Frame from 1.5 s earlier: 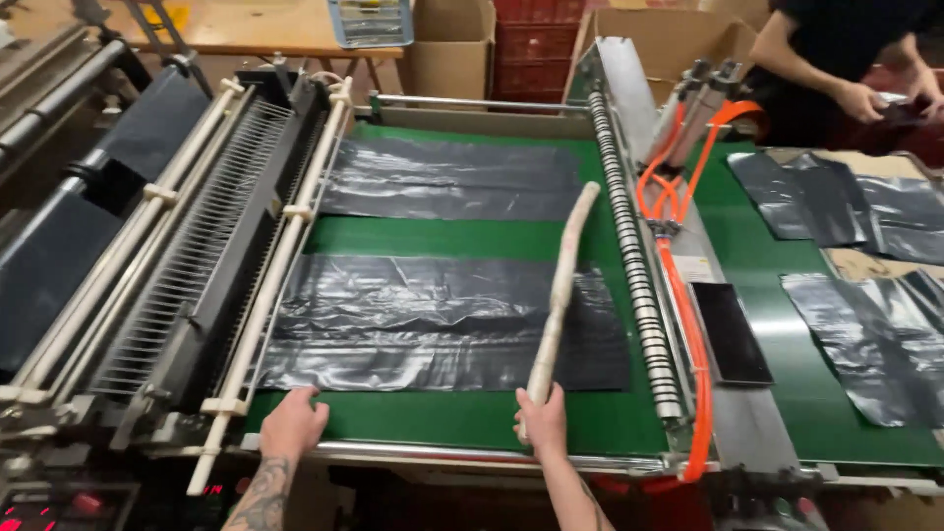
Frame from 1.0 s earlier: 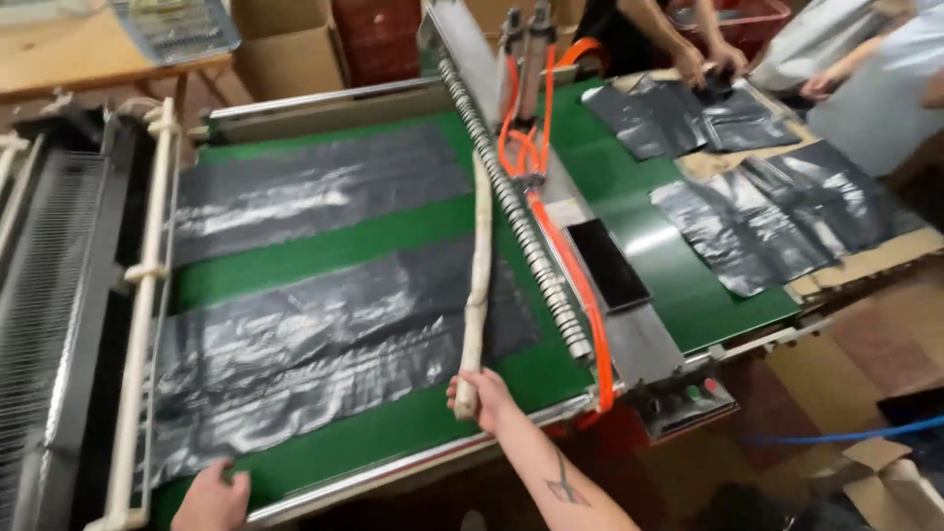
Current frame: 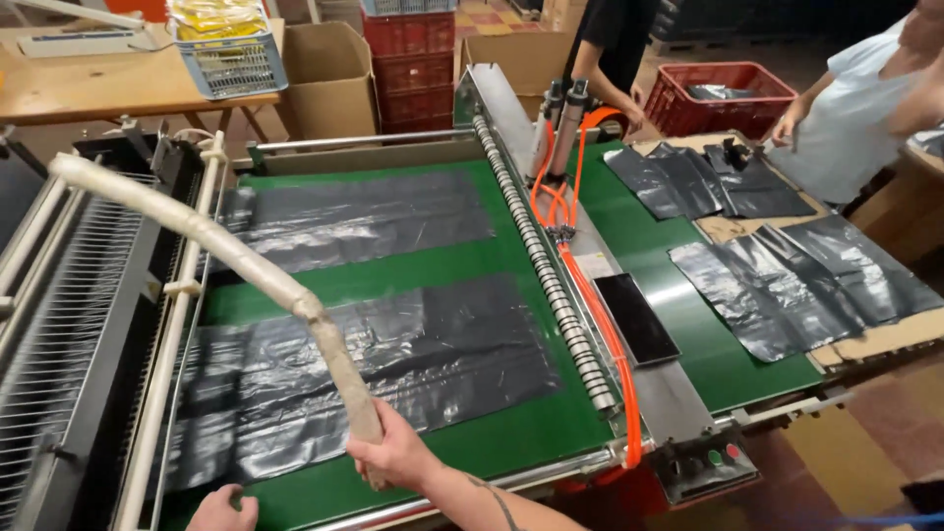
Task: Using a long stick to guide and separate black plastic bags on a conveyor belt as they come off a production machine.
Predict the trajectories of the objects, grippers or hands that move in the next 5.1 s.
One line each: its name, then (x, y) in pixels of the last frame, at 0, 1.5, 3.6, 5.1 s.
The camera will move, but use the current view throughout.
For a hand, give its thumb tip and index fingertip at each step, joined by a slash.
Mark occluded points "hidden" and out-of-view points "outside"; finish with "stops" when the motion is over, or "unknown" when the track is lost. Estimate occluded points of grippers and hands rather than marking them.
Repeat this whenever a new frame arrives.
long whitish wrapped stick: (273, 280) (236, 316) (292, 297) (322, 422)
left hand: (249, 497)/(242, 487) (227, 521)/(240, 515) (308, 302)/(290, 293) (354, 435)/(308, 435)
right hand: (345, 445)/(351, 413) (331, 457)/(339, 439) unknown

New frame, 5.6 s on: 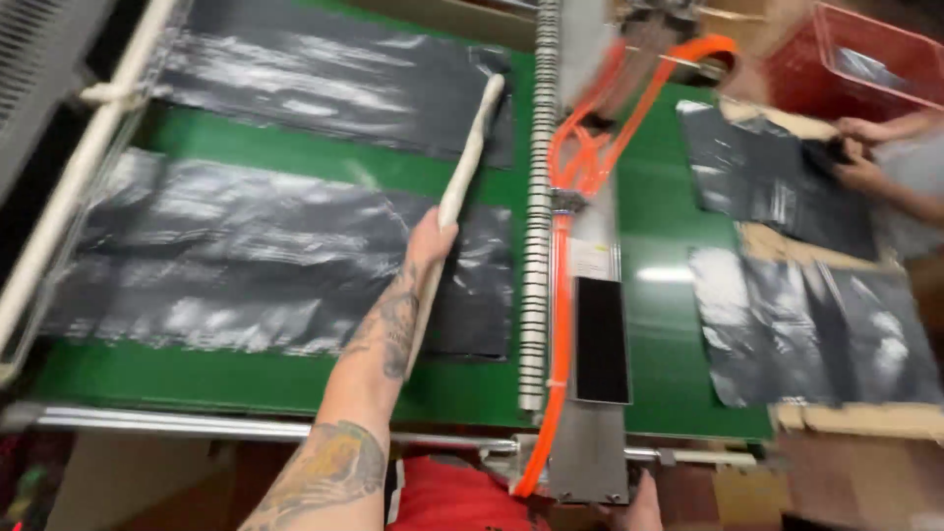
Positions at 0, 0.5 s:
long whitish wrapped stick: (447, 218) (483, 215)
left hand: (454, 228)/(446, 217) (484, 229)/(480, 229)

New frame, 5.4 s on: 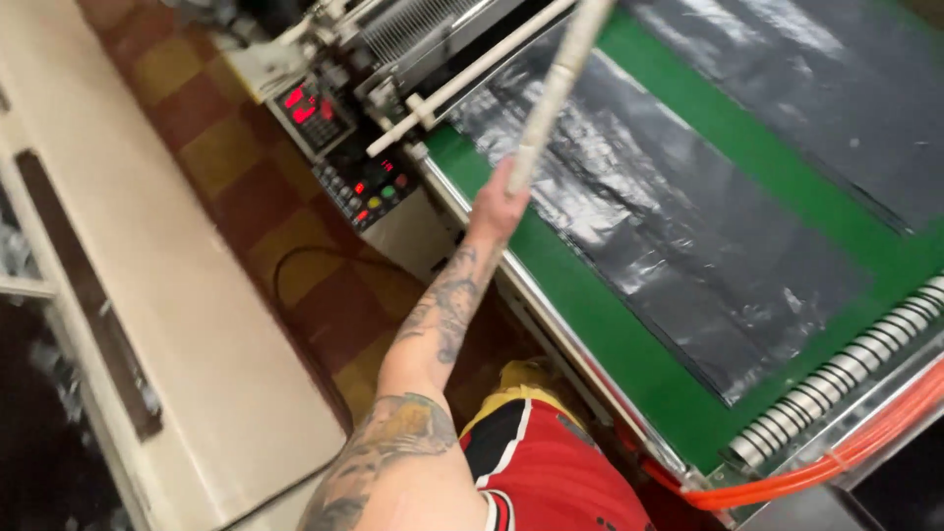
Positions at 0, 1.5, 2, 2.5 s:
long whitish wrapped stick: (525, 165) (603, 221) (530, 146) (737, 179)
left hand: (532, 191)/(516, 159) (598, 245)/(596, 210) (537, 173)/(524, 138) (723, 194)/(733, 173)

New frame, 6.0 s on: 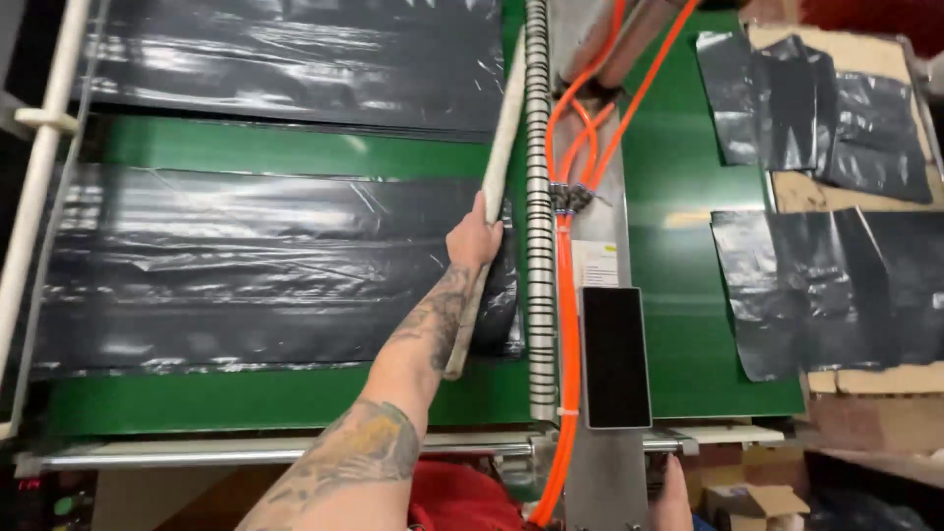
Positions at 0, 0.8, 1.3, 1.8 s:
long whitish wrapped stick: (491, 199) (466, 369) (811, 237) (648, 229)
left hand: (501, 224)/(480, 193) (477, 379)/(478, 325) (526, 490)/(521, 447) (432, 372)/(434, 366)
right hand: (633, 492)/(667, 456) outside (718, 369)/(754, 329) (631, 326)/(662, 319)

